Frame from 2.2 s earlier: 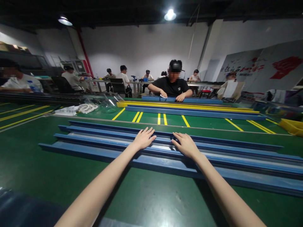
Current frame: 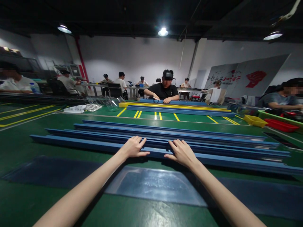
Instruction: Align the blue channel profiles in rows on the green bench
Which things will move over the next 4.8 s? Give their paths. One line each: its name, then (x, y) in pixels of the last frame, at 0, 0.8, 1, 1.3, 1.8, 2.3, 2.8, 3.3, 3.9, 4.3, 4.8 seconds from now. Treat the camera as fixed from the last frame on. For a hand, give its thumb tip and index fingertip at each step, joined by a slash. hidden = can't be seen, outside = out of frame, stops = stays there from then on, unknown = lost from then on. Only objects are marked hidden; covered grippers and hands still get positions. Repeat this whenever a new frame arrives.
long blue channel profile: (154, 150) (146, 151) (139, 149) (137, 150) (126, 147) (123, 148) (117, 147) (115, 147) (111, 145) (110, 147) (115, 150)
left hand: (149, 153)/(146, 140) (135, 151)/(135, 141) (126, 150)/(127, 140) (128, 148)/(130, 141) (164, 148)/(165, 146) (167, 150)/(164, 146) (154, 148)/(153, 144) (150, 147)/(150, 144) (149, 146)/(149, 143) (150, 146)/(150, 144) (174, 164)/(169, 166)
right hand: (165, 156)/(168, 144) (174, 153)/(174, 144) (194, 153)/(194, 148) (198, 151)/(199, 152) (181, 147)/(183, 152) (172, 149)/(173, 149) (194, 151)/(195, 153) (199, 150)/(201, 155) (198, 148)/(200, 153) (200, 152)/(200, 156) (201, 153)/(198, 153)

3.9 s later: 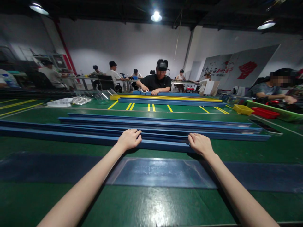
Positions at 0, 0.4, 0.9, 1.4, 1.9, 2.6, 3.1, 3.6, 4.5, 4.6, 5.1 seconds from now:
long blue channel profile: (99, 137) (98, 141) (102, 146) (107, 147) (109, 147) (101, 150) stops
long clear plastic strip: (149, 172) (149, 172) (149, 172) (149, 172) (153, 170) (152, 166) (147, 160) (142, 154) (131, 144) (128, 144) (117, 141)
left hand: (140, 136)/(141, 134) (141, 137)/(141, 135) (164, 152)/(159, 154) (168, 170)/(159, 159) (168, 168)/(159, 159) (169, 166)/(160, 155) (166, 159)/(160, 152) (162, 150)/(161, 143) (144, 137)/(149, 131) (144, 137)/(149, 131) (145, 136)/(147, 136)
right hand: (189, 136)/(190, 141) (190, 139)/(190, 143) (191, 140)/(188, 141) (191, 140)/(188, 139) (191, 141)/(187, 140) (191, 140)/(189, 135) (179, 148)/(182, 151) (195, 140)/(196, 145) (191, 139)/(198, 138) (192, 139)/(198, 137) (185, 144)/(185, 139)

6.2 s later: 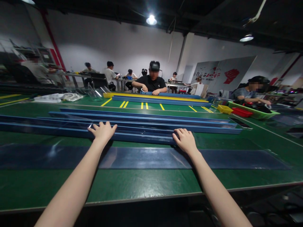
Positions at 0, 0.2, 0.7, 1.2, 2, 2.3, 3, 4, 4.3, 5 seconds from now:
left hand: (115, 124)/(108, 124) (105, 123)/(99, 123) (119, 123)/(118, 123) (143, 135)/(145, 130) (143, 135)/(144, 130) (139, 134)/(141, 129) (139, 132)/(140, 129) (130, 132)/(135, 128) (142, 135)/(142, 129) (136, 132)/(139, 129)
right hand: (173, 134)/(174, 132) (173, 134)/(174, 132) (171, 135)/(172, 131) (170, 135)/(170, 130) (170, 137)/(167, 131) (175, 133)/(173, 129) (173, 134)/(173, 135) (175, 134)/(176, 134) (172, 135)/(171, 134) (174, 134)/(174, 134)

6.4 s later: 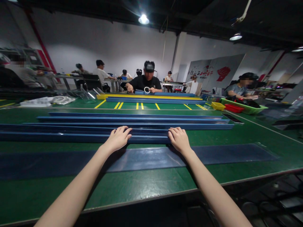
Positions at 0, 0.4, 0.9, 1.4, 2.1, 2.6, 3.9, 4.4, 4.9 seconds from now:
left hand: (130, 134)/(132, 129) (132, 134)/(135, 130) (148, 140)/(148, 135) (160, 140)/(157, 137) (156, 141)/(156, 134) (156, 139)/(154, 137) (155, 140)/(154, 137) (155, 140)/(153, 140) (154, 140)/(152, 139)
right hand: (169, 133)/(168, 132) (169, 132)/(168, 133) (187, 127)/(184, 129) (180, 131)/(181, 134) (182, 133)/(183, 133) (181, 132)/(182, 134) (180, 134)/(180, 136) stops

